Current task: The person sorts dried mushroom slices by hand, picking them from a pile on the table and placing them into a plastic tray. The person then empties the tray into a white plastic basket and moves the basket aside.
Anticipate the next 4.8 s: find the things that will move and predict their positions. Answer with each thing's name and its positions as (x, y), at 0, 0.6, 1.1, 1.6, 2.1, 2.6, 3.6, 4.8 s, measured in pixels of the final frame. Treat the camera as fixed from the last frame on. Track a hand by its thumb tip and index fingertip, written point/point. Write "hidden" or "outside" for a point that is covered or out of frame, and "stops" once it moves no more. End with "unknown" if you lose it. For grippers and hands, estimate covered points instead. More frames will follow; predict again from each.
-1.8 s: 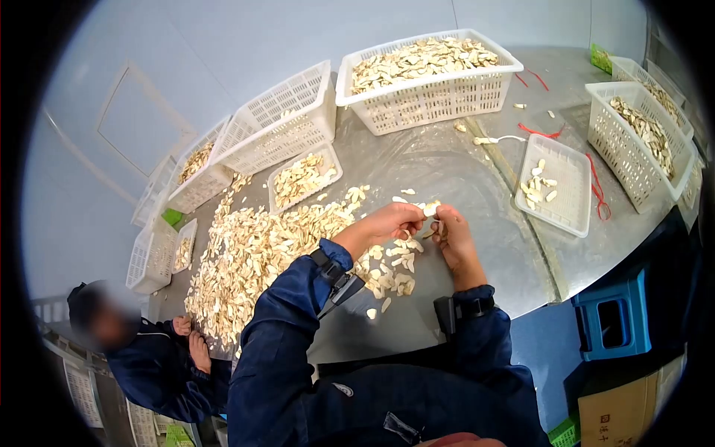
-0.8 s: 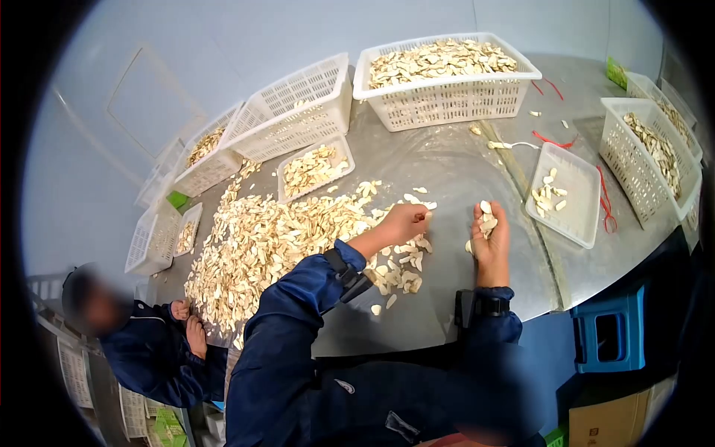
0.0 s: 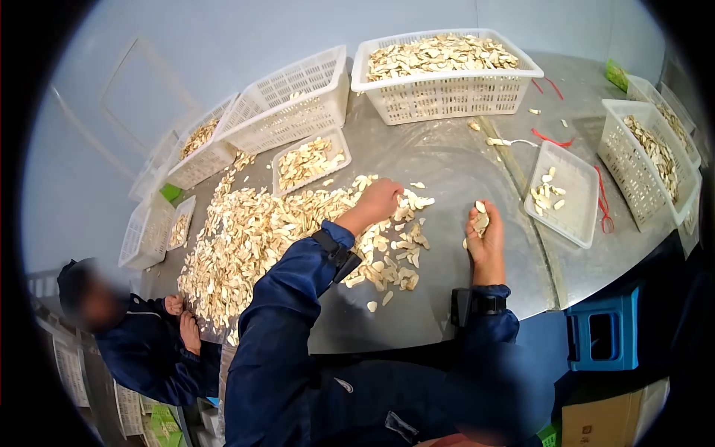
handful of dried mushroom slices: (480, 220) (477, 225) (477, 224) (461, 229) (458, 227) (456, 228) (476, 225) (461, 227)
left hand: (397, 195)/(399, 192) (402, 229)/(405, 222) (416, 228)/(425, 218) (414, 218)/(420, 206) (428, 221)/(429, 214) (429, 213)/(430, 207) (439, 227)/(441, 223) (440, 203)/(437, 197)
right hand: (487, 202)/(483, 202) (481, 202)/(478, 199) (481, 203)/(478, 200) (462, 206)/(456, 204) (460, 207)/(456, 207) (454, 209)/(449, 207) (479, 202)/(477, 201) (470, 201)/(453, 203)

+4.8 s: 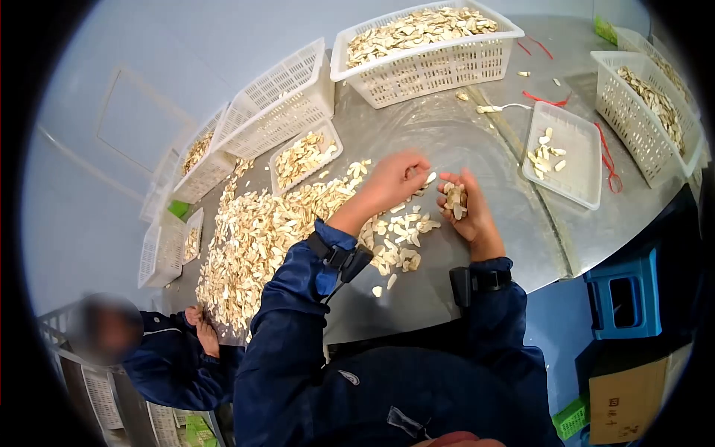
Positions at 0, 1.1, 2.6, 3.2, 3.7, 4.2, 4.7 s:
handful of dried mushroom slices: (455, 200) (472, 195) (451, 202) (445, 204) (438, 218) (443, 211) (444, 209)
left hand: (427, 177)/(425, 173) (443, 248)/(445, 244) (375, 202)/(379, 196) (403, 199)/(406, 192) (415, 195)/(418, 192) (385, 212)/(385, 203) (399, 214)/(401, 202)
right hand: (460, 172)/(444, 176) (475, 171)/(466, 170) (451, 178)/(439, 179) (443, 181)/(434, 184) (428, 194)/(424, 197) (439, 186)/(429, 183) (440, 183)/(433, 181)

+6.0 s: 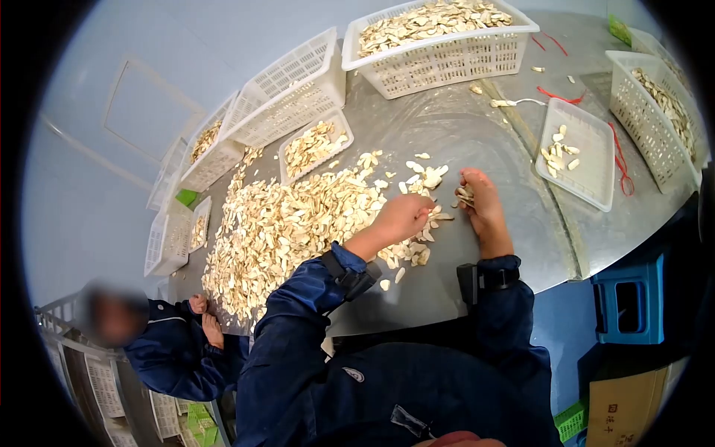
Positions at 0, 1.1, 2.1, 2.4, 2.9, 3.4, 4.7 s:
handful of dried mushroom slices: (465, 197) (464, 197) (453, 208) (451, 211) (451, 211) (450, 210) (474, 192)
left hand: (427, 213)/(430, 205) (424, 193)/(425, 193) (433, 187)/(437, 176) (433, 184)/(439, 173) (430, 180)/(436, 171) (438, 193)/(440, 186) (424, 184)/(431, 181)
right hand: (466, 173)/(461, 172) (465, 173)/(461, 172) (448, 182)/(443, 188) (444, 186)/(441, 193) (444, 182)/(438, 191) (443, 183)/(438, 187) (482, 165)/(468, 168)

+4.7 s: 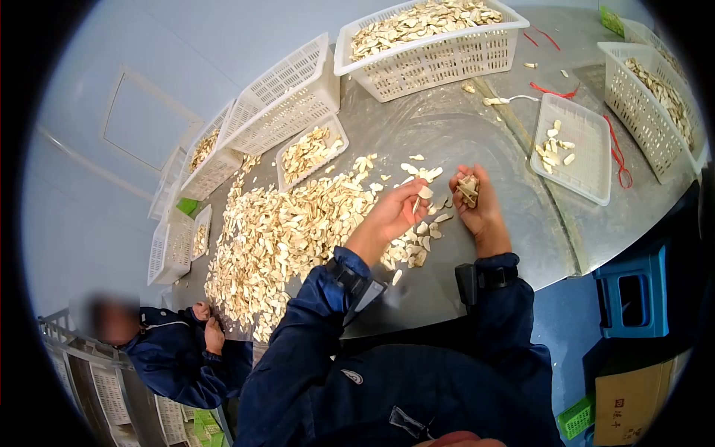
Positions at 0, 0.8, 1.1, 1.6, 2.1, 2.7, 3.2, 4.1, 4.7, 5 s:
handful of dried mushroom slices: (468, 191) (433, 217) (382, 194) (291, 153) (334, 47) hidden hidden hidden hidden hidden
left hand: (417, 185)/(424, 183) (418, 201)/(429, 194) (361, 184)/(372, 173) (274, 154)/(276, 142) (302, 51)/(321, 41) (320, 200)/(329, 195) (395, 306)/(410, 295) (394, 332)/(385, 338) (393, 292)/(382, 304) (392, 288)/(378, 301)
right hand: (475, 165)/(461, 168) (478, 168)/(453, 159) (484, 163)/(461, 164) (468, 166)/(454, 168) (469, 166)/(455, 167) (470, 164)/(461, 164) (522, 212)/(526, 202) (371, 284)/(355, 271) (362, 246)/(351, 231) (369, 232)/(366, 223)

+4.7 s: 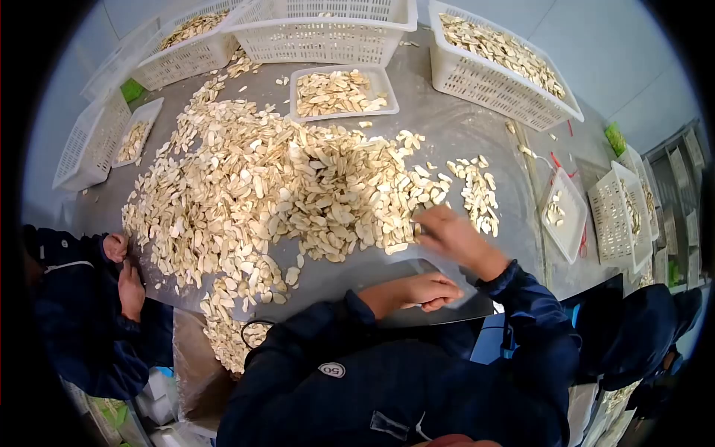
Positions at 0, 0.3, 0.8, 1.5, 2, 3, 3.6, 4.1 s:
left hand: (462, 294)/(445, 303) (462, 290)/(443, 300) (455, 268)/(444, 283) (447, 256)/(446, 267) (447, 261)/(451, 258) (450, 257)/(448, 256) (442, 246)/(448, 252) (441, 249)/(448, 249)
right hand: (426, 236)/(420, 216) (435, 224)/(432, 212) (425, 226)/(421, 210) (438, 233)/(441, 230) (472, 258)/(470, 254) (450, 268)/(449, 264) (437, 202)/(436, 196) (478, 188)/(479, 182)

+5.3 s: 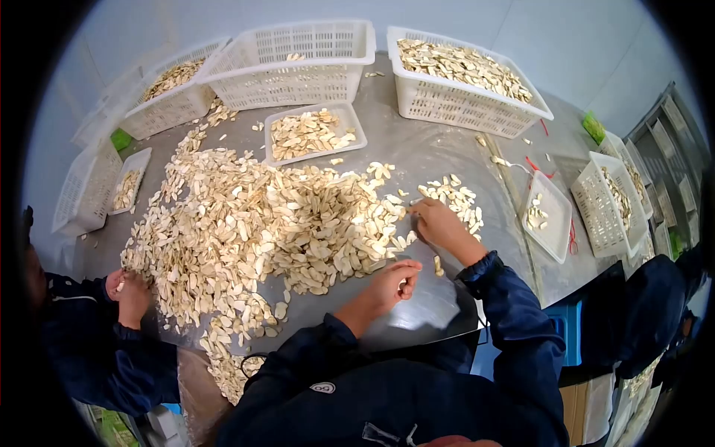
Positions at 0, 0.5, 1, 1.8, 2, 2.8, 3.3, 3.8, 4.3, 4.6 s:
small bunch of dried mushroom slices: (401, 285) (398, 279) (397, 278) (390, 264) (400, 273) stops
left hand: (414, 271)/(420, 269) (408, 264)/(411, 262) (408, 265)/(412, 262) (393, 249)/(403, 248) (402, 260)/(411, 256) stops
right hand: (420, 218)/(416, 214) (420, 218)/(416, 201) (411, 203)/(403, 195) (404, 220)/(400, 214) (399, 218)/(394, 211) (392, 208)/(391, 201) (411, 204)/(411, 200) (401, 205)/(397, 197) (397, 209)/(395, 206) (405, 215)/(401, 208)

